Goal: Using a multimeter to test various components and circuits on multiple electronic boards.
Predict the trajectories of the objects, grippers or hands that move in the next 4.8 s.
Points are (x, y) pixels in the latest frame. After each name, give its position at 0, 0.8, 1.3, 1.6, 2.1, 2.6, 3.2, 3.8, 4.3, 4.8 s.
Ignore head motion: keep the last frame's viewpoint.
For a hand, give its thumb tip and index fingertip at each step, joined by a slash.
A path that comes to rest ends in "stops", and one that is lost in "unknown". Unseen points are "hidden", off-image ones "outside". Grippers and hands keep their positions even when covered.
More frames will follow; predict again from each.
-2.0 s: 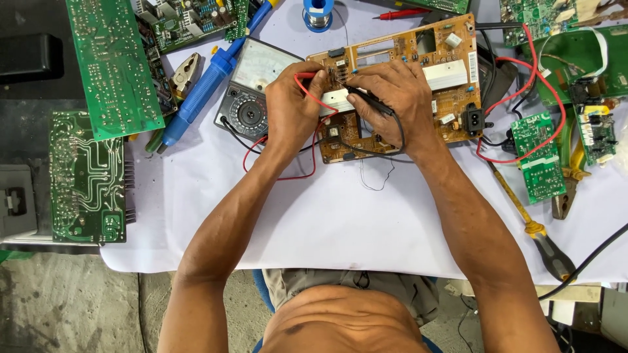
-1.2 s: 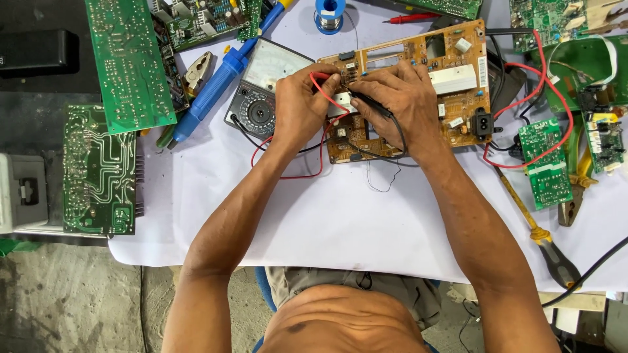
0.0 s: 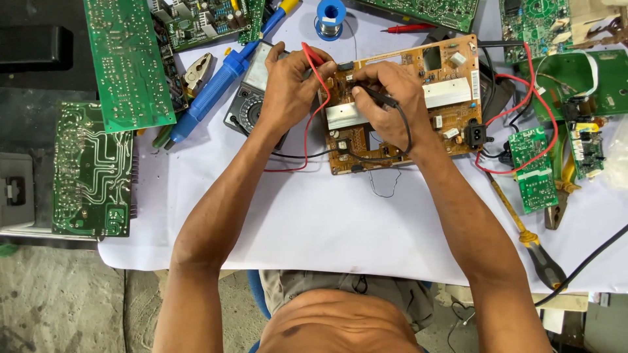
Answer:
red multimeter probe: (315, 57) (316, 64) (314, 62) (315, 62) (317, 62) (321, 63) (322, 64) (388, 79) (411, 72) (409, 74)
black multimeter probe: (378, 96) (375, 96) (376, 97) (374, 101) (374, 102) (373, 103) (369, 105) (469, 86) (484, 94) (483, 93)
left hand: (333, 63)/(331, 76) (335, 70)/(331, 75) (334, 69)/(330, 74) (335, 69)/(330, 75) (335, 69)/(330, 76) (336, 70)/(333, 75) (339, 70)/(334, 76) (408, 85)/(410, 72) (430, 77)/(428, 71) (430, 78)/(429, 69)
right hand: (358, 92)/(358, 82) (352, 97)/(350, 92) (352, 95)/(351, 92) (351, 98)/(349, 93) (354, 100)/(351, 93) (352, 101)/(350, 94) (351, 101)/(351, 96) (449, 75)/(457, 67) (459, 82)/(459, 82) (456, 82)/(455, 83)

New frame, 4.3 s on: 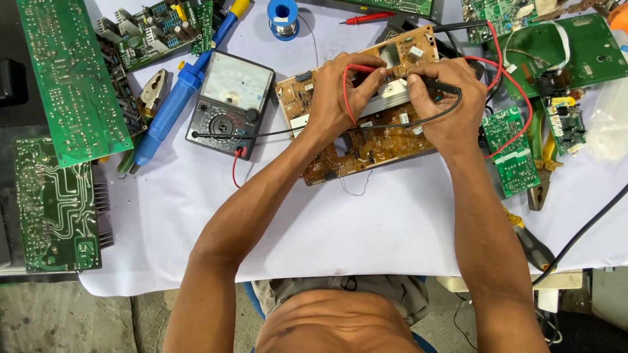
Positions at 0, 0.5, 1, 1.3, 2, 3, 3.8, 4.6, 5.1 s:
red multimeter probe: (365, 69) (363, 70) (362, 68) (365, 71) (361, 68) (355, 64) stops
black multimeter probe: (439, 85) (439, 84) (440, 83) (439, 83) (439, 84) (439, 83) (426, 85) stops
left hand: (384, 72)/(383, 65) (385, 72)/(384, 63) (385, 71)/(385, 63) (388, 72)/(387, 63) (381, 71)/(383, 67) (378, 66)/(378, 58) stops
right hand: (412, 75)/(413, 75) (409, 75)/(410, 76) (412, 76)/(411, 75) (410, 74)/(411, 76) (410, 74)/(411, 76) (410, 75)/(410, 76) (394, 81)/(396, 74) (390, 84)/(392, 75) (394, 80)/(395, 71)

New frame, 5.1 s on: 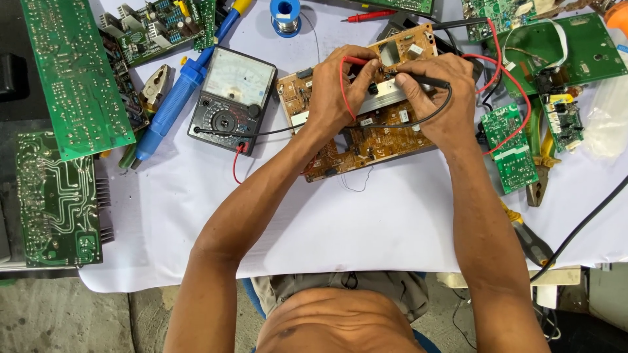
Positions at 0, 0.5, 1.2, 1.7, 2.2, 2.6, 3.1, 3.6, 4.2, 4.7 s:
red multimeter probe: (357, 61) (359, 60) (365, 66) (368, 65) (372, 68) (364, 65) (368, 67) (372, 68) (359, 60) (359, 60)
black multimeter probe: (428, 80) (436, 81) (434, 80) (439, 77) (440, 78) (440, 78) (438, 77) stops
left hand: (377, 61)/(376, 60) (380, 59)/(380, 54) (386, 68)/(384, 61) (390, 69)/(389, 62) (391, 70)/(391, 63) (385, 69)/(384, 61) (387, 70)/(386, 63) (389, 70)/(389, 62) (381, 60)/(381, 55) (379, 59)/(378, 58)
right hand: (396, 76)/(397, 68) (409, 70)/(409, 71) (408, 72)/(409, 74) (413, 69)/(412, 71) (413, 68)/(412, 71) (414, 70)/(413, 69) (409, 71)/(409, 71) stops

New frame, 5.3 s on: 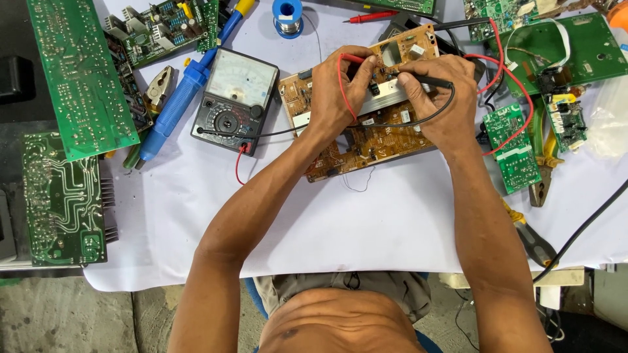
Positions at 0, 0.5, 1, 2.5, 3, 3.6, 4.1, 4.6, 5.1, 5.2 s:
red multimeter probe: (353, 59) (357, 60) (356, 60) (373, 67) (370, 64) (369, 123) (368, 124) (373, 124) stops
black multimeter probe: (430, 80) (424, 81) (427, 80) (441, 76) (441, 79) (438, 131) (445, 122) (445, 120) (449, 124) (449, 125)
left hand: (375, 59)/(374, 57) (379, 59)/(376, 59) (379, 59)/(377, 59) (393, 69)/(392, 63) (391, 67)/(391, 60) (390, 118)/(391, 111) (389, 117)/(391, 109) (394, 122)/(395, 116) stops
right hand: (400, 74)/(400, 68) (393, 78)/(396, 71) (396, 77)/(397, 70) (415, 68)/(414, 71) (414, 69)/(414, 71) (414, 118)/(421, 114) (416, 110)/(419, 110) (416, 109)/(421, 111) (422, 110)/(425, 113) (423, 110)/(424, 113)

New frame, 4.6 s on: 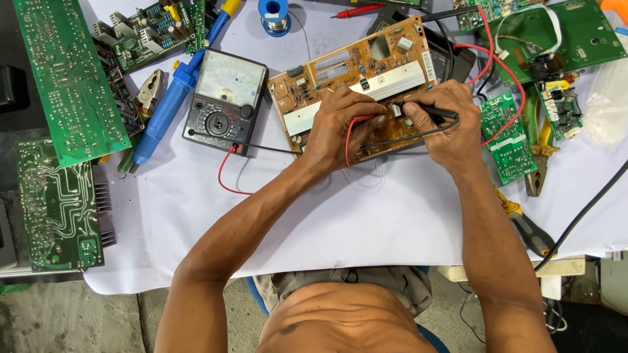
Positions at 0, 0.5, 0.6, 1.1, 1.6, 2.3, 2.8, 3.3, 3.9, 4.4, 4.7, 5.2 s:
red multimeter probe: (364, 119) (366, 117) (366, 117) (352, 117) (355, 120) (345, 118) (338, 138) (348, 154) (340, 145) (340, 144) (341, 135) (352, 145)
black multimeter probe: (437, 112) (440, 116) (441, 116) (430, 137) (423, 144) (420, 155) (403, 173) (423, 170) (407, 158) (404, 158) (398, 162) (399, 160)
left hand: (385, 116)/(386, 110) (388, 114)/(389, 107) (387, 113)/(388, 106) (373, 116)/(375, 108) (372, 124)/(375, 118) (364, 130)/(365, 128) (358, 143)/(359, 134) (368, 153)/(370, 145) (359, 138)/(361, 131) (358, 138)/(357, 136) (359, 131)/(360, 122) (366, 132)/(366, 126)
right hand: (407, 102)/(412, 103) (413, 103)/(416, 105) (414, 102)/(415, 105) (404, 125)/(406, 116) (395, 130)/(396, 126) (392, 143)/(392, 138) (376, 163)/(378, 155) (393, 161)/(398, 162) (383, 141)/(387, 137) (378, 142)/(379, 140) (375, 143)/(377, 138) (372, 138)/(381, 134)

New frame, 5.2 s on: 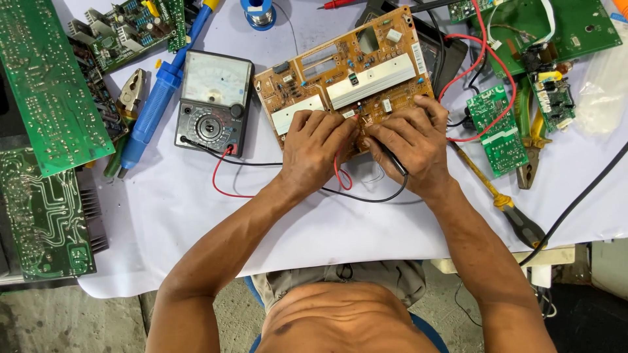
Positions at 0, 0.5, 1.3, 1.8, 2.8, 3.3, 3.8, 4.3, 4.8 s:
red multimeter probe: (342, 142) (344, 139) (346, 139) (344, 141) (283, 97) (291, 91) (290, 87) (283, 99) (282, 100)
black multimeter probe: (391, 157) (389, 148) (389, 147) (394, 147) (391, 138) (347, 70) (346, 77) (355, 97) (355, 99)
left hand: (356, 129)/(356, 122) (358, 130)/(357, 120) (354, 134)/(356, 124) (355, 134)/(357, 124) (299, 91)/(296, 80) (306, 86)/(306, 74) (310, 83)/(310, 75) (302, 94)/(304, 84) (301, 96)/(303, 88)
right hand: (363, 135)/(371, 131) (362, 130)/(367, 122) (364, 126)/(370, 119) (364, 129)/(369, 121) (356, 116)/(355, 110) (332, 71)/(318, 44) (332, 76)/(328, 49) (329, 94)/(327, 71) (337, 98)/(337, 89)

